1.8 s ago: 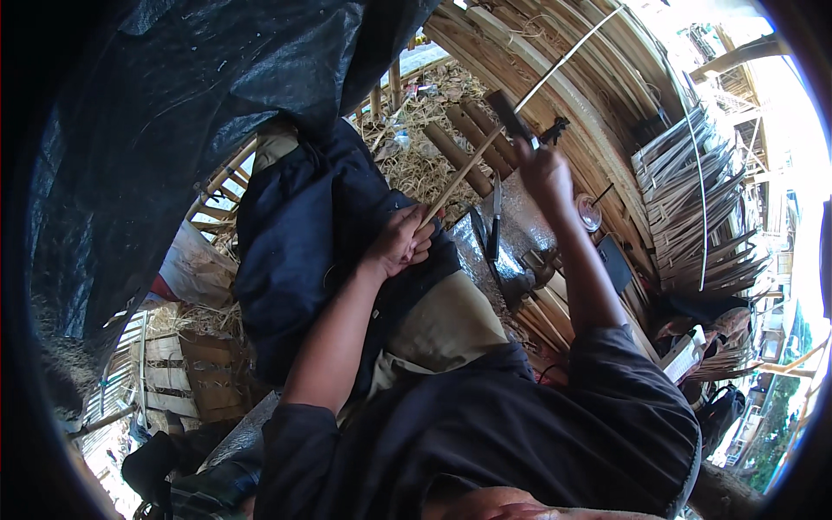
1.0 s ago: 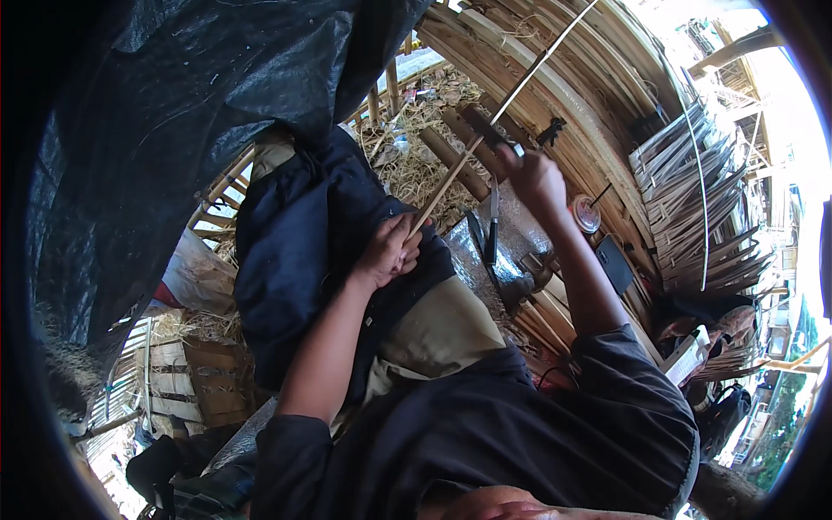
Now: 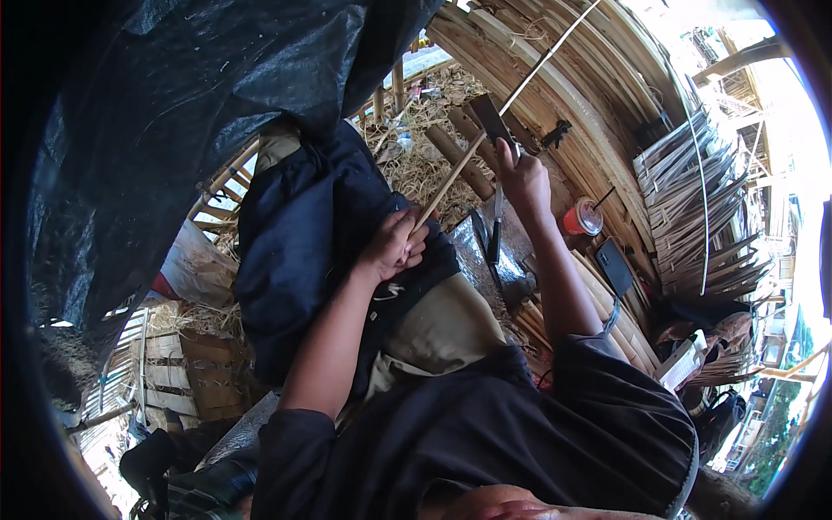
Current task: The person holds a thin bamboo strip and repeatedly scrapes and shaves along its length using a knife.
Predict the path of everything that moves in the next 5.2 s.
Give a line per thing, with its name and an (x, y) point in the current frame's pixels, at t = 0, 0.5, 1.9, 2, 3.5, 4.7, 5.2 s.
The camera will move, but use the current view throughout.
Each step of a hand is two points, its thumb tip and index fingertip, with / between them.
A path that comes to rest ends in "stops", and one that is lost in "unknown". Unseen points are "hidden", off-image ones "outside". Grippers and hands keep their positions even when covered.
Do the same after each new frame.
thin bamboo strip: (502, 112) (493, 110) (449, 150) (449, 150) (462, 140) (493, 104) (492, 91)
broad-bladed knife: (507, 144) (484, 158) (415, 280) (416, 279) (477, 260) (529, 125) (512, 82)
left hand: (416, 211)/(434, 219) (411, 214)/(427, 221) (404, 199)/(418, 215) (403, 199)/(418, 215) (409, 207)/(422, 223) (415, 210)/(425, 231) (421, 189)/(443, 200)
right hand: (492, 150)/(505, 177) (481, 155)/(499, 174) (403, 287)/(415, 270) (402, 289)/(412, 272) (478, 237)/(505, 242) (527, 144)/(533, 147) (513, 96)/(527, 101)

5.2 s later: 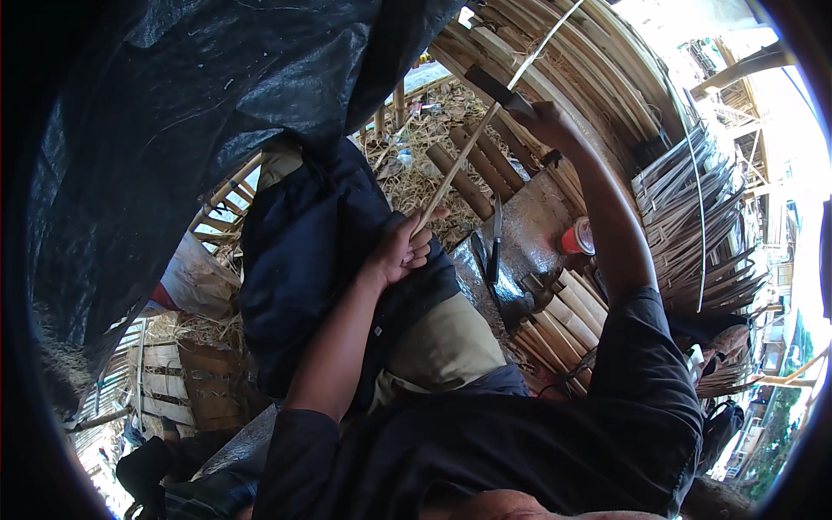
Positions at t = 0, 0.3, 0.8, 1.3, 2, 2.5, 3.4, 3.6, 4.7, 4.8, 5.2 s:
thin bamboo strip: (493, 110) (491, 109) (485, 121) (485, 120) (489, 116) (483, 117) (487, 118) (484, 119) (482, 122) stops
broad-bladed knife: (512, 100) (515, 100) (509, 117) (470, 185) (499, 145) (492, 154) (504, 128) (492, 146) (489, 140) (466, 172) (490, 140)
left hand: (421, 209)/(443, 219) (419, 210)/(430, 225) (420, 216)/(427, 231) (417, 214)/(426, 229) (419, 215)/(429, 228) (417, 215)/(428, 226) (419, 215)/(429, 230) (415, 215)/(423, 231) stops
right hand: (513, 114)/(527, 119) (514, 114)/(525, 119) (505, 123)/(527, 139) (477, 185)/(498, 193) (491, 153)/(513, 167) (500, 177)/(505, 170) (499, 136)/(515, 150) (491, 145)/(503, 158) (472, 158)/(487, 171) (463, 173)/(481, 177) (489, 148)/(507, 163)

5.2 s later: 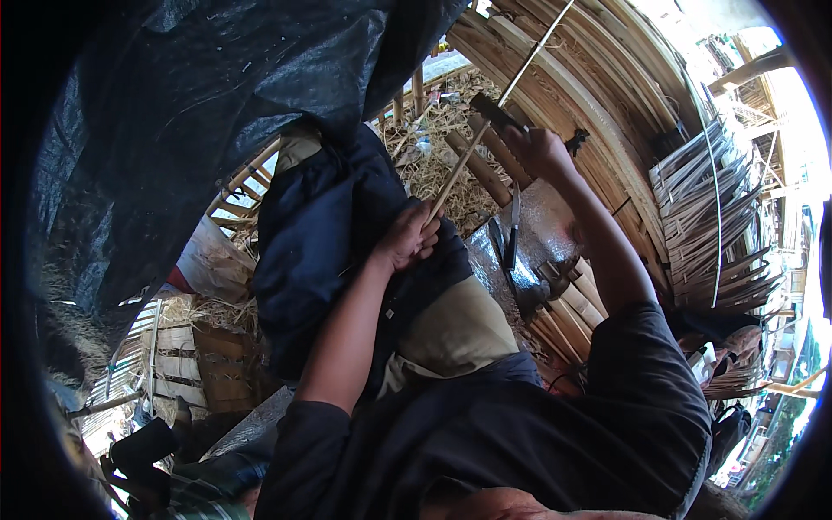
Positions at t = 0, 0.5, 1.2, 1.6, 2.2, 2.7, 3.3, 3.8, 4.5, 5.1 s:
thin bamboo strip: (497, 107) (486, 109) (473, 109) (471, 109) (468, 108) (474, 103) (473, 103) (471, 104) (467, 105) (459, 110)
broad-bladed knife: (508, 125) (478, 153) (492, 124) (465, 154) (461, 158) (471, 140) (483, 130) (479, 135) (483, 123) (484, 131)
right hand: (507, 133)/(525, 148) (474, 153)/(492, 161) (484, 133)/(496, 143) (463, 150)/(484, 162) (459, 159)/(479, 170) (466, 147)/(484, 168) (472, 134)/(494, 154) (477, 139)/(493, 152) (473, 125)/(491, 145) (473, 133)/(490, 159)

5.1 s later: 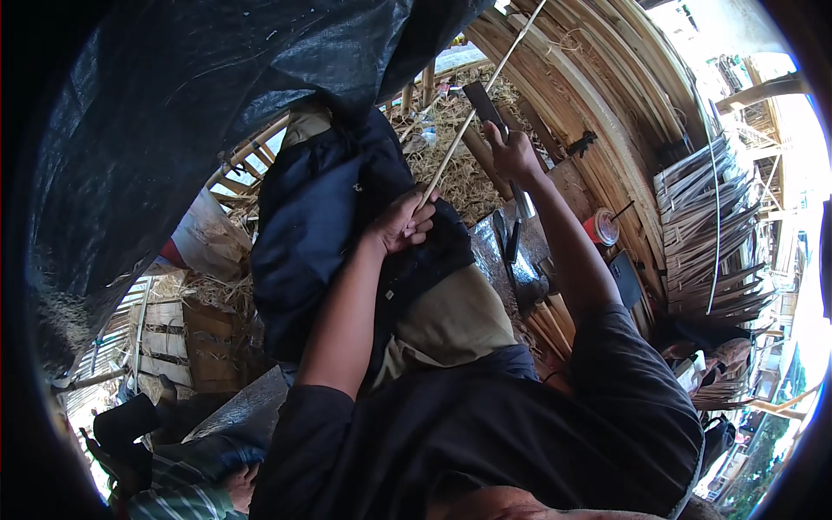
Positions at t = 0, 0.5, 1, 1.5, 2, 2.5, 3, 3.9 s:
thin bamboo strip: (477, 103) (482, 89) (484, 86) (481, 87) (480, 91) (482, 81) (486, 80) (476, 88)
broad-bladed knife: (497, 126) (490, 106) (498, 97) (479, 119) (499, 102) (468, 131) (500, 102) (460, 144)
right hand: (486, 127)/(500, 155) (486, 98)/(504, 133) (490, 97)/(510, 118) (474, 118)/(494, 132) (492, 102)/(506, 130) (467, 127)/(490, 151) (495, 99)/(511, 133) (462, 142)/(483, 162)

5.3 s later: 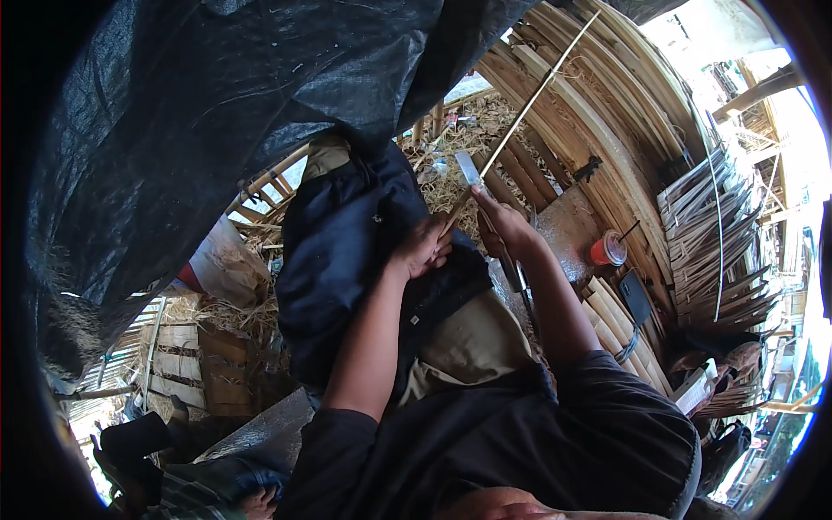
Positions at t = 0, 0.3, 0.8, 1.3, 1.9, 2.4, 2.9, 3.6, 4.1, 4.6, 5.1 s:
thin bamboo strip: (516, 122) (523, 130) (523, 124) (521, 126) (509, 124) (494, 120) (516, 131) (531, 122) (539, 125) (539, 124) (547, 114)
broad-bladed knife: (480, 194) (477, 217) (532, 184) (518, 208) (506, 217) (427, 201) (419, 205) (534, 195) (549, 165) (517, 164) (525, 146)
left hand: (445, 212)/(455, 228) (449, 215)/(456, 230) (447, 215)/(454, 228) (448, 214)/(455, 228) (445, 209)/(454, 227) (444, 207)/(456, 225) (452, 213)/(462, 234) (455, 219)/(462, 237) (467, 223)/(476, 236) (466, 223)/(485, 231) (472, 220)/(480, 245)
right hand: (478, 191)/(491, 230) (479, 211)/(490, 251) (534, 172)/(523, 214) (507, 197)/(507, 217) (495, 205)/(496, 218) (407, 187)/(393, 194) (394, 190)/(389, 198) (526, 175)/(522, 185) (550, 170)/(543, 184) (499, 171)/(504, 188) (510, 160)/(510, 172)

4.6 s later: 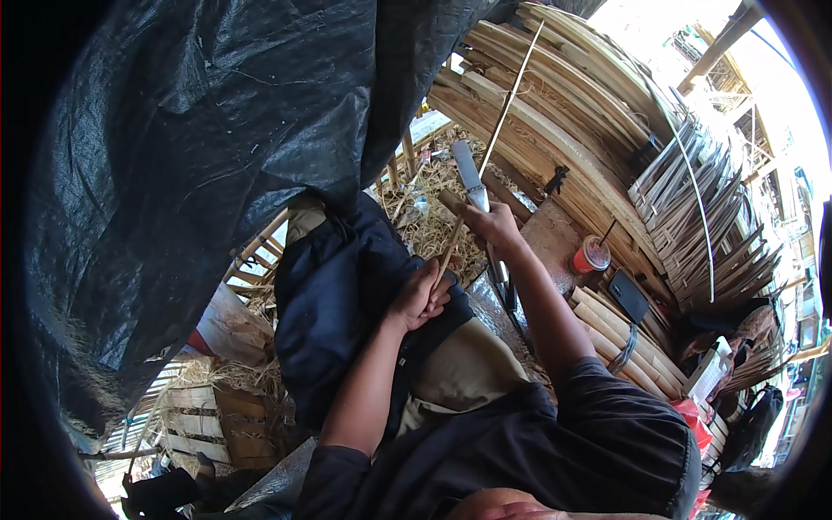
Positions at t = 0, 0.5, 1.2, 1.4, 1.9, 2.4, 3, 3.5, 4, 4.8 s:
thin bamboo strip: (489, 151) (492, 140) (494, 146) (493, 147) (488, 154) (490, 154) (476, 158) (477, 159) (469, 164) (475, 160)
broad-bladed knife: (477, 195) (480, 176) (497, 180) (498, 196) (470, 235) (496, 203) (473, 226) (475, 216) stops
left hand: (436, 263)/(457, 265) (439, 259)/(452, 281) (439, 250)/(447, 265) (440, 252)/(445, 269) (435, 252)/(440, 267) (436, 253)/(440, 268) (425, 256)/(430, 271) stops
right hand: (461, 206)/(470, 220) (468, 193)/(471, 204) (498, 186)/(506, 201) (497, 201)/(508, 221) (472, 235)/(490, 240) (489, 212)/(502, 219) (475, 231)/(494, 239) (474, 230)/(488, 237) (474, 226)/(492, 239) (462, 241)/(477, 249)

